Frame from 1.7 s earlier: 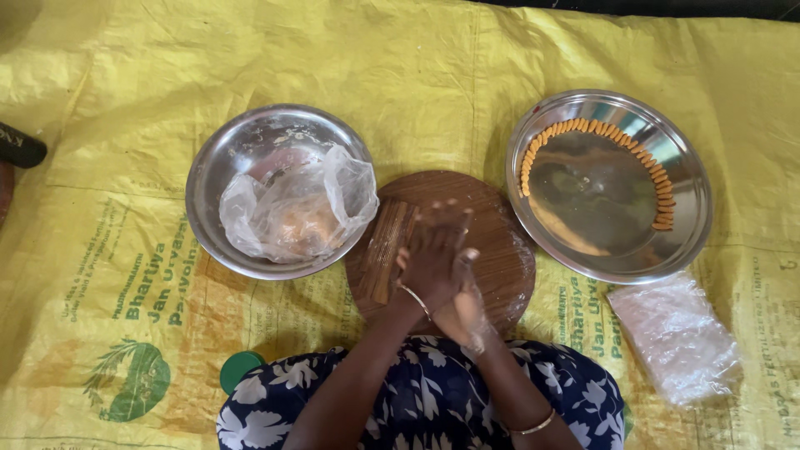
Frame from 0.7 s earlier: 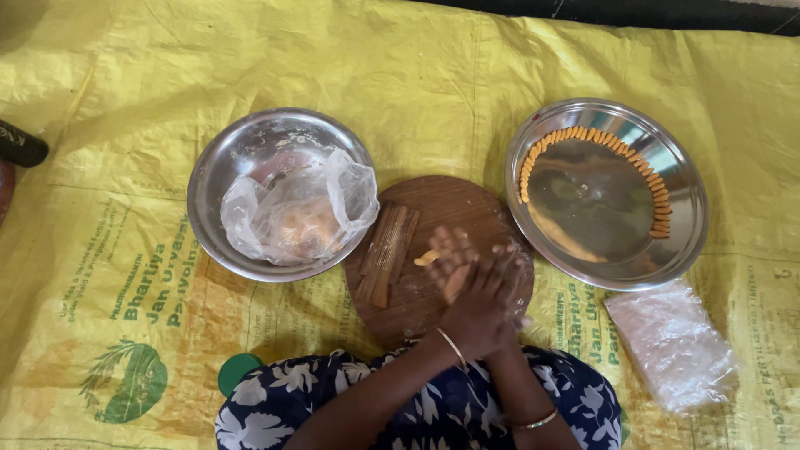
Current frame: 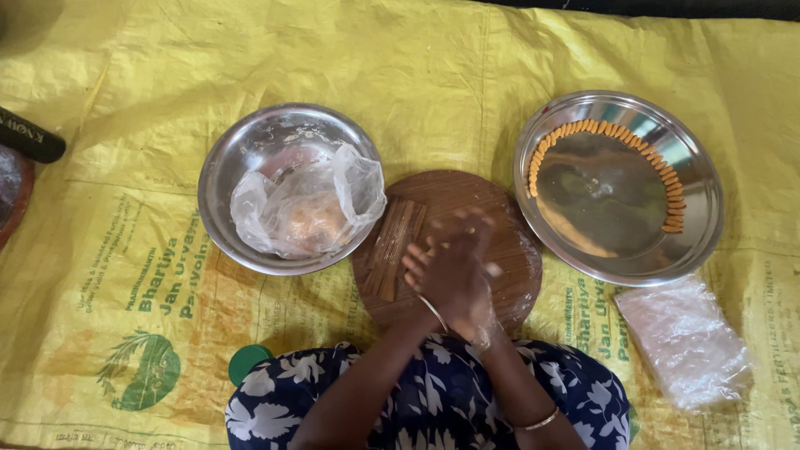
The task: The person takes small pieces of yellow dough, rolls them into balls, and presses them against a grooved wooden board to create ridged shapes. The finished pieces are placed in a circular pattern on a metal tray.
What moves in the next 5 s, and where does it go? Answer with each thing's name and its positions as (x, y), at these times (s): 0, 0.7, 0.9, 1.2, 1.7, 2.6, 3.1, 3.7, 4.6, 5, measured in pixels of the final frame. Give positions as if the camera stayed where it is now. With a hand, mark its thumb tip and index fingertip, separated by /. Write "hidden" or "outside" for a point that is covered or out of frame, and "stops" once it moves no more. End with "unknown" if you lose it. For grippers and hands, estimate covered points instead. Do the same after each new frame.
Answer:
strip of yellow dough: (445, 255) (450, 257) (455, 259) (461, 260) (458, 263) (462, 261) (433, 258) stops
left hand: (479, 266)/(484, 220) (439, 272)/(442, 249) (450, 261)/(451, 247) (455, 262)/(454, 250) (473, 264)/(466, 256) (467, 259)/(467, 255) (438, 247)/(434, 232) (459, 271)/(470, 237) (515, 293)/(503, 247) (537, 313)/(532, 262)
right hand: (476, 256)/(432, 242) (511, 250)/(511, 240) (470, 267)/(469, 254) (473, 266)/(473, 252) (470, 267)/(471, 256) (484, 259)/(481, 259) (493, 255)/(493, 239) (482, 253)/(474, 249) (509, 253)/(456, 231) (557, 247)/(508, 214)

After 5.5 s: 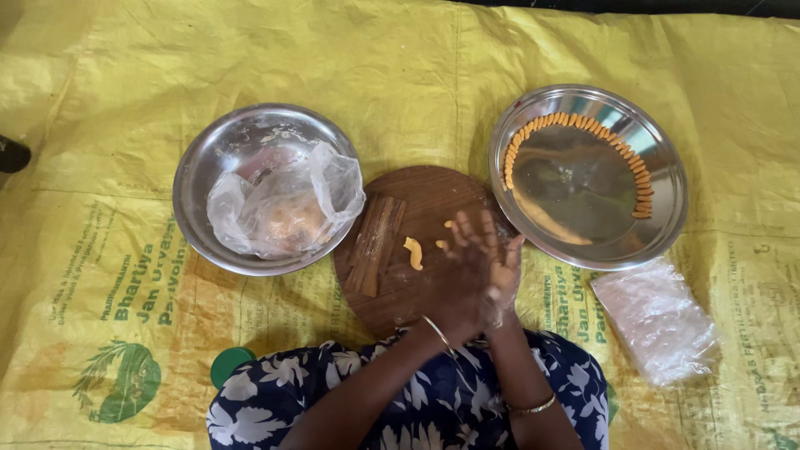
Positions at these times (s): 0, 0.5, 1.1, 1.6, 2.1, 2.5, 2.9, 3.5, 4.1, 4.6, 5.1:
left hand: (491, 301)/(477, 253) (475, 274)/(463, 233) (488, 287)/(480, 240) (462, 249)/(445, 210) (462, 256)/(459, 215) (513, 305)/(504, 255) (505, 303)/(495, 254) (497, 303)/(491, 253) (496, 313)/(503, 256) (495, 303)/(495, 255) (492, 298)/(486, 256)
right hand: (523, 237)/(482, 209) (511, 237)/(459, 215) (523, 235)/(481, 212) (499, 233)/(448, 216) (461, 246)/(414, 230) (497, 241)/(437, 215) (515, 236)/(469, 212) (515, 241)/(468, 214) (501, 240)/(453, 216) (511, 236)/(462, 214) (512, 234)/(464, 213)

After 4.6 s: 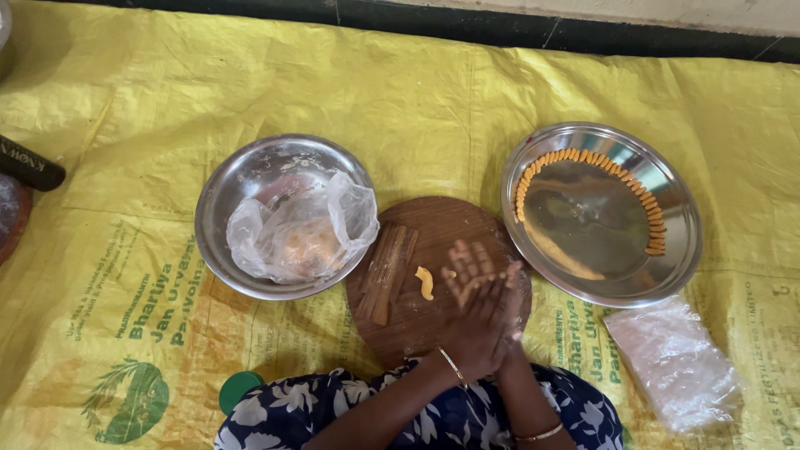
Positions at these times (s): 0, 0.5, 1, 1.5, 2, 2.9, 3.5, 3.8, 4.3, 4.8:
grooved wooden board: (388, 274) (388, 274) (388, 274) (388, 274) (388, 274) (388, 274) (388, 274) (391, 272) (379, 266) (385, 251)
strip of yellow dough: (425, 283) (425, 283) (425, 283) (425, 283) (432, 281) (443, 279) (436, 293) (450, 318) stops
small yellow dough piece: hidden hidden hidden hidden (503, 266) (482, 275) (469, 280) (473, 279) (470, 275) (474, 270)
left hand: (506, 328)/(506, 280) (503, 323)/(497, 280) (497, 321)/(491, 280) (487, 299)/(480, 260) (430, 260)/(416, 239) (434, 279)/(440, 272) (432, 285)/(434, 283) (420, 291)/(414, 281) (392, 294)/(379, 266) (401, 299)/(382, 247)
right hand: (523, 260)/(473, 238) (523, 258)/(475, 237) (523, 262)/(479, 240) (512, 267)/(463, 249) (502, 270)/(501, 258) (452, 293)/(453, 272) (477, 271)/(478, 257) (471, 281)/(472, 266) (465, 275)/(461, 267) (457, 258)/(455, 252)

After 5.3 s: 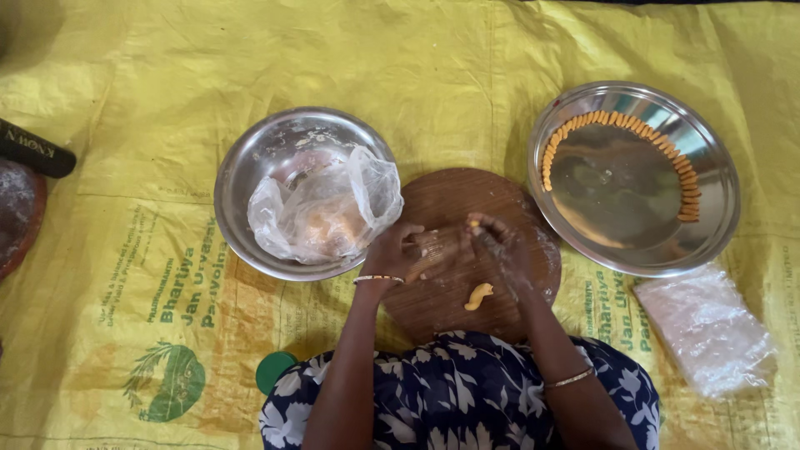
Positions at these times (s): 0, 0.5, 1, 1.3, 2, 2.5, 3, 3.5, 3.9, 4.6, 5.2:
grooved wooden board: (428, 249) (437, 239) (446, 234) (449, 233) (443, 227) (445, 226) (443, 226) (439, 229) (443, 226) (449, 223) (439, 228)
small yellow dough piece: (475, 224) (465, 225) (464, 236) (456, 237) (457, 234) (458, 232) (460, 234) (462, 233) (466, 232) (496, 226) (496, 226)
small yellow dough piece: (501, 238) (506, 233) (506, 233) (506, 233) (506, 233) (506, 233) (506, 233) (506, 233) (506, 234) (507, 235) (459, 232)
left hand: (425, 248)/(422, 222) (434, 236)/(440, 217) stops
right hand: (478, 231)/(474, 219) (467, 233)/(465, 221) (457, 242)/(459, 232) (453, 242)/(458, 235) (450, 236)/(459, 230) (457, 236)/(466, 233) (465, 237)/(465, 231) (466, 236)/(469, 233) (468, 237)/(470, 233) (512, 242)/(504, 221) (461, 239)/(460, 228)

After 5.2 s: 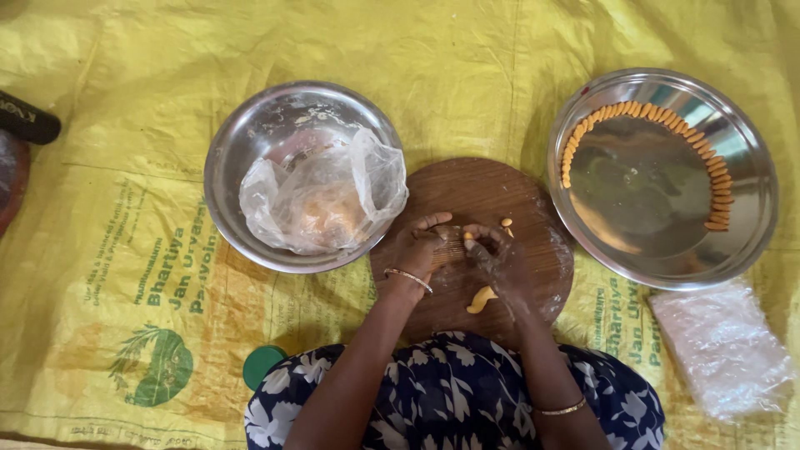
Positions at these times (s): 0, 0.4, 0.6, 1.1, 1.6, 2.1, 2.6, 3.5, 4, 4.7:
right hand: (470, 243)/(470, 230) (458, 247)/(461, 234) (456, 246)/(463, 237) (458, 237)/(465, 232) (463, 233)/(472, 230) (471, 230)/(478, 232) (483, 232)/(482, 225) (483, 235)/(481, 230) stops

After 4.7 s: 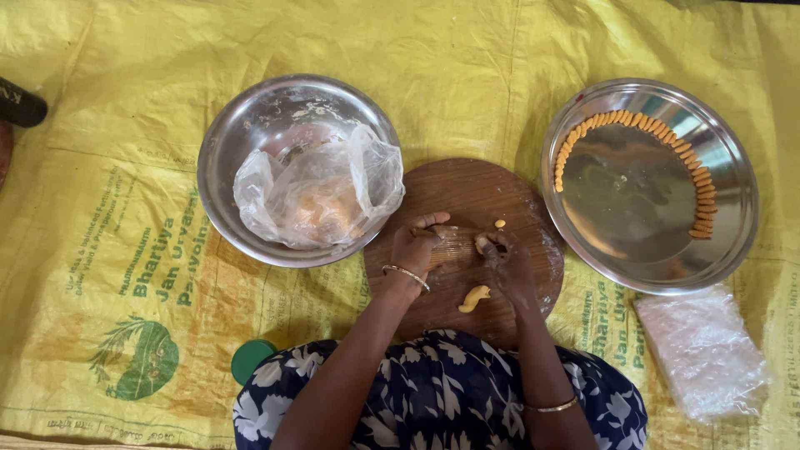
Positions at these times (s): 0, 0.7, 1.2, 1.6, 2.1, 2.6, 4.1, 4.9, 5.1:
small yellow dough piece: (500, 222) (500, 222) (500, 222) (500, 222) (500, 222) hidden (454, 240) (464, 243) (464, 244)
small yellow dough piece: (479, 245) (479, 242) (482, 240) (483, 236) (516, 232) stops
right hand: (480, 241)/(481, 239) (483, 240)/(483, 238) (485, 241)/(484, 236) (484, 241)/(489, 232) (525, 232)/(522, 219) (498, 235)/(494, 217) (452, 242)/(465, 230) (462, 240)/(474, 235) (465, 239)/(475, 235)

